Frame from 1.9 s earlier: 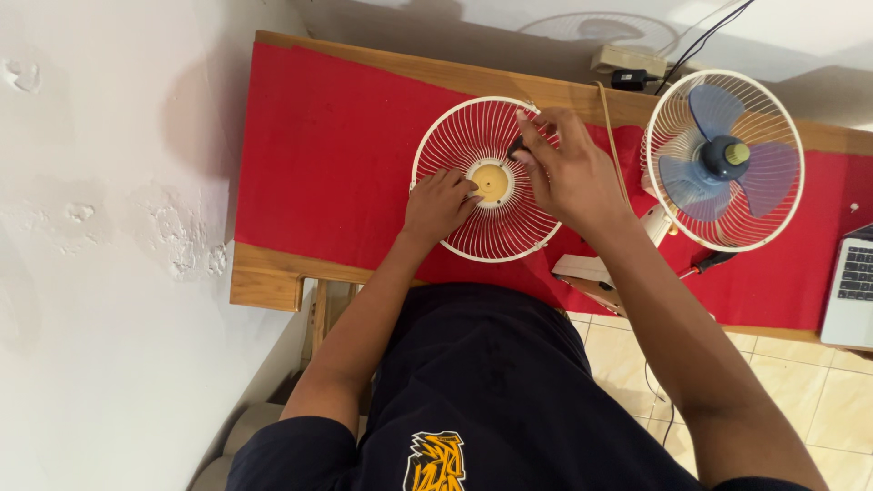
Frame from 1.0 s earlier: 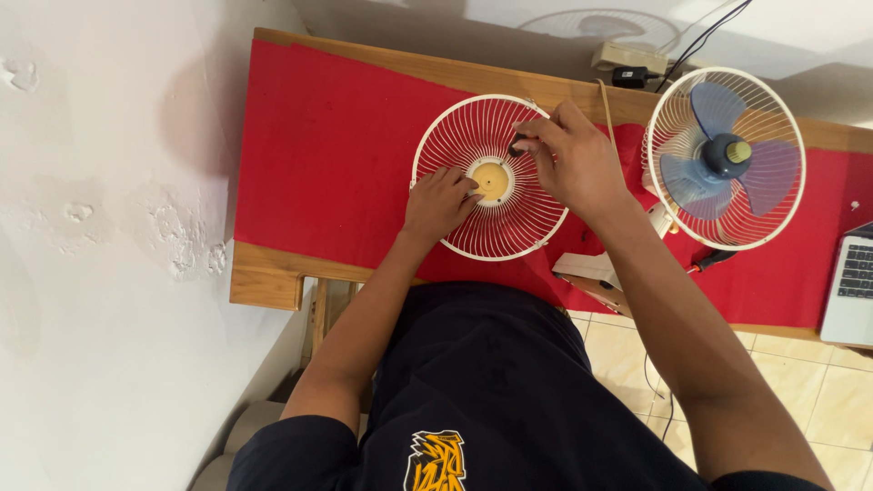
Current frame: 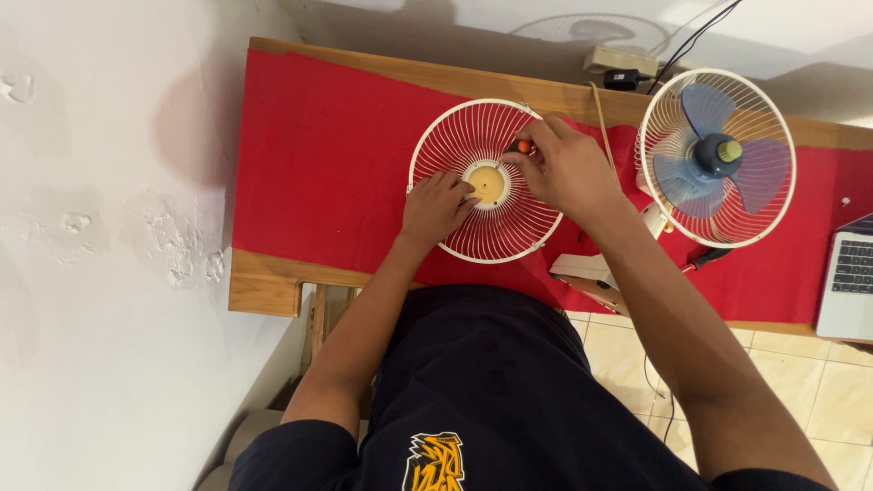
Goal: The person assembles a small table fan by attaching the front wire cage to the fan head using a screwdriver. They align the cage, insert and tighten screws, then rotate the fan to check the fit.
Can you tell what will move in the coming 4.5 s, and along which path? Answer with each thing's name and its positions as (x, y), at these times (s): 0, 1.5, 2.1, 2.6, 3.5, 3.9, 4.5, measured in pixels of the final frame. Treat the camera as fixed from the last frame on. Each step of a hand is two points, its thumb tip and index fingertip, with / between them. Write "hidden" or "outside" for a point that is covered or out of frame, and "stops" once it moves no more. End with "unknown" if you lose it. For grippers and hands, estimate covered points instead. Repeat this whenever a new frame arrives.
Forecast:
white wire fan cage with yellow hub: (486, 184) (491, 191) (480, 192) (467, 190) (394, 137) (367, 130) (497, 145)
cream table fan with blue blades: (689, 183) (689, 183) (689, 183) (676, 201) (610, 191) (555, 178) (553, 187)
orange and black screwdriver: (520, 147) (766, 302) (725, 283) stops
left hand: (476, 201)/(467, 191) (434, 201)/(423, 189) (451, 211)/(388, 175) (468, 214)/(451, 170) (312, 174)/(322, 171) (283, 183)/(296, 169) (357, 127)/(361, 117)
right hand: (507, 160)/(525, 144) (775, 312)/(764, 327) (700, 266)/(705, 269) (618, 229)/(617, 225) (558, 224)/(557, 216) (520, 187)/(512, 175) (550, 202)/(533, 185)

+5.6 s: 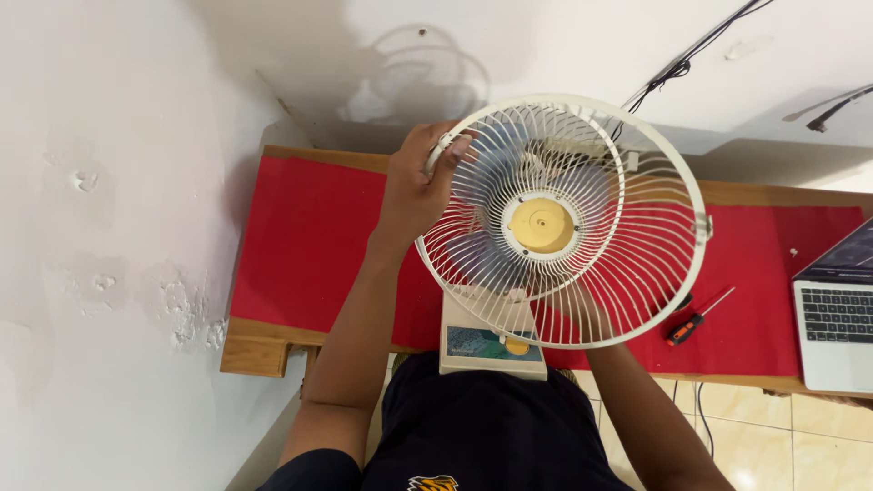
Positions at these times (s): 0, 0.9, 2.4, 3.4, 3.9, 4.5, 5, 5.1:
white wire fan cage with yellow hub: (548, 225) (537, 234) (801, 169) (546, 185) (538, 194) (529, 199) (515, 190) (515, 190)
cream table fan with blue blades: (507, 243) (507, 248) (504, 248) (493, 258) (491, 249) (496, 258) (509, 258) (519, 259)
left hand: (463, 145)/(467, 128) (473, 155)/(471, 130) (422, 135)/(473, 131) (395, 146)/(478, 124) (412, 132)/(476, 118) (457, 159)/(462, 125) (411, 133)/(440, 135) (411, 133)/(443, 130)
right hand: (596, 245)/(561, 216) (700, 233)/(637, 186) (867, 327)/outside (516, 319)/(558, 259) (483, 295)/(515, 260) (616, 235)/(597, 208) (574, 250)/(583, 214) (572, 252)/(583, 213)

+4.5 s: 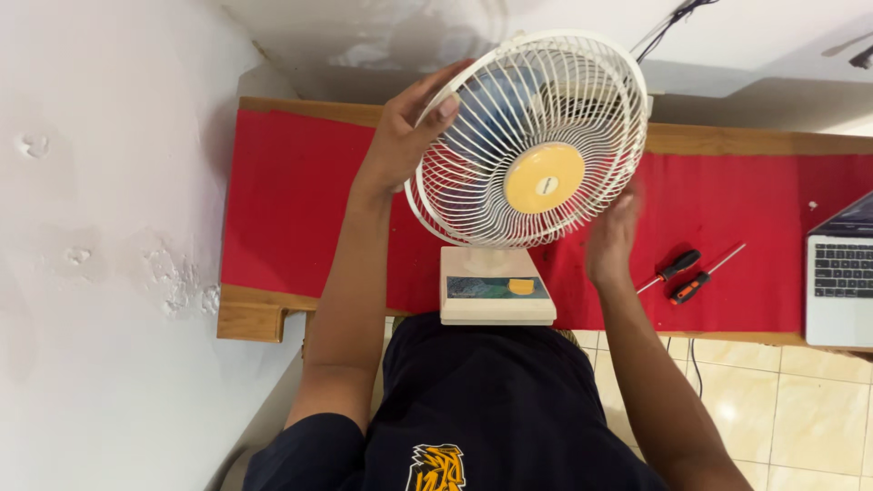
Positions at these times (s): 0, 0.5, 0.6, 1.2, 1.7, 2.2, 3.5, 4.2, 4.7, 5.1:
white wire fan cage with yellow hub: (536, 153) (521, 143) (521, 142) (521, 152) (515, 153) (509, 154) (477, 145) (482, 138) (479, 145) (471, 145)
cream table fan with blue blades: (498, 218) (515, 217) (526, 218) (560, 217) (555, 209) (555, 203) (549, 193) (549, 192) (543, 212) (537, 211)
left hand: (457, 106)/(463, 66) (404, 75)/(437, 78) (404, 75)/(440, 72) (426, 93)/(451, 91) (483, 154)/(443, 75) (490, 180)/(450, 107) (495, 218)/(437, 123) (527, 228)/(459, 135) (497, 195)/(458, 115) (492, 196)/(449, 115)
right hand: (629, 193)/(608, 163) (582, 210)/(593, 169) (580, 212)/(594, 169) (541, 221)/(562, 179) (536, 221)/(551, 178) (553, 207)/(557, 169) (541, 202)/(541, 165) (537, 165)/(538, 144) (519, 148)/(529, 142) (503, 147)/(519, 144)

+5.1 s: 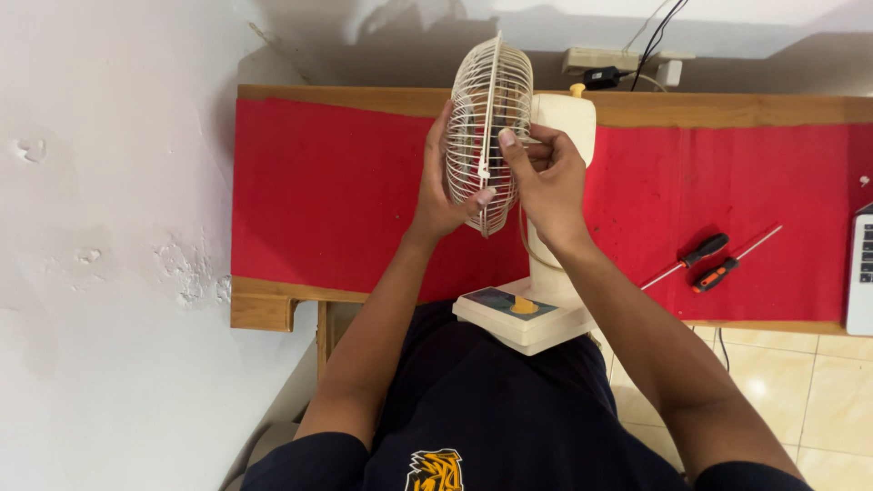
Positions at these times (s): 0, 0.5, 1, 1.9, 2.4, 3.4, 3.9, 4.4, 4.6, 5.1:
white wire fan cage with yellow hub: (471, 135) (457, 130) (457, 130) (464, 114) stops
left hand: (494, 191)/(447, 103) (483, 187)/(432, 102) (479, 189)/(435, 106) (443, 157)/(437, 105) (438, 159)/(443, 107) (466, 214)/(442, 122) (457, 219)/(433, 129) (447, 199)/(437, 125) (428, 187)/(435, 124) (459, 199)/(443, 128)
right hand: (506, 136)/(524, 131) (551, 158)/(543, 152) (507, 217)/(512, 199) (518, 212)/(537, 188) (526, 206)/(538, 193) stops

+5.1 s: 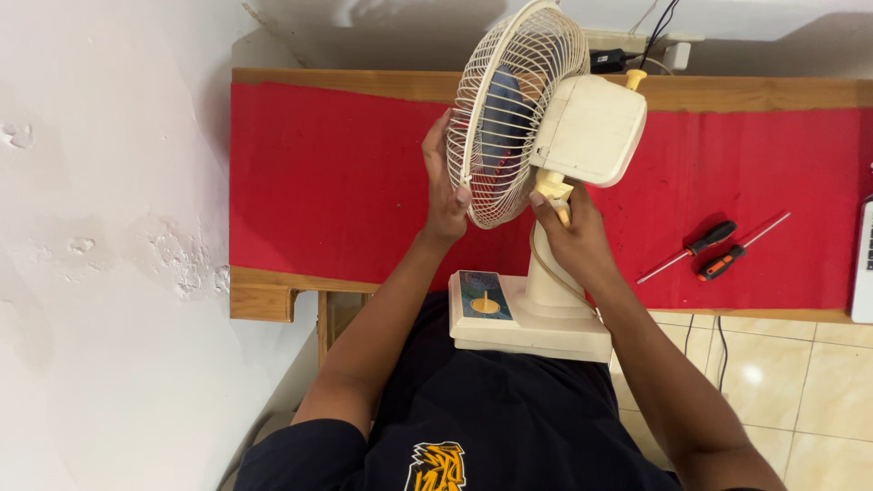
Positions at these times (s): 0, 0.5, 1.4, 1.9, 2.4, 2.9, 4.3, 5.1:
white wire fan cage with yellow hub: (473, 106) (468, 113) (469, 118) (474, 112) (477, 104) (495, 99) (542, 84) (514, 101)
cream table fan with blue blades: (551, 190) (541, 188) (540, 187) (541, 186) (543, 187) (550, 189) (561, 179) (515, 193)
left hand: (463, 189)/(447, 115) (446, 193)/(439, 119) (485, 175)/(444, 118) (489, 175)/(448, 114) (479, 193)/(445, 110) (514, 201)/(458, 112) (549, 215)/(476, 136) (534, 175)/(502, 100)
right hand: (533, 194)/(544, 188) (526, 198)/(532, 184) (527, 193)/(527, 181) (523, 199)/(529, 183) (524, 200)/(534, 181) (530, 201)/(537, 180) (548, 191)/(541, 175) (504, 203)/(498, 185)

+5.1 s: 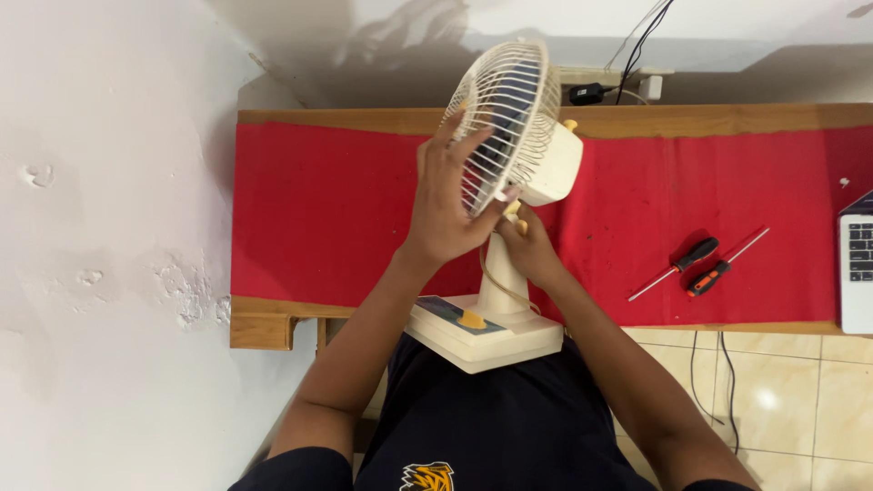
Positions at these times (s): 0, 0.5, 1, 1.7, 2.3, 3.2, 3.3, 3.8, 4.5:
white wire fan cage with yellow hub: (495, 125) (454, 131) (452, 135) (453, 135) (426, 136) (415, 135) (416, 135) (423, 131) (425, 138)
cream table fan with blue blades: (511, 211) (491, 211) stops
left hand: (520, 193)/(483, 126) (479, 190)/(430, 126) (454, 190)/(429, 159) (452, 192)/(441, 164) (440, 214)/(413, 170) (425, 216)/(398, 173) (426, 219)/(402, 172) (428, 212)/(408, 167) (425, 223)/(410, 177)
right hand: (501, 222)/(494, 204) (474, 218)/(471, 211) (472, 222)/(479, 213) (471, 223)/(479, 214) (464, 221)/(470, 205) (468, 220)/(479, 205) stops

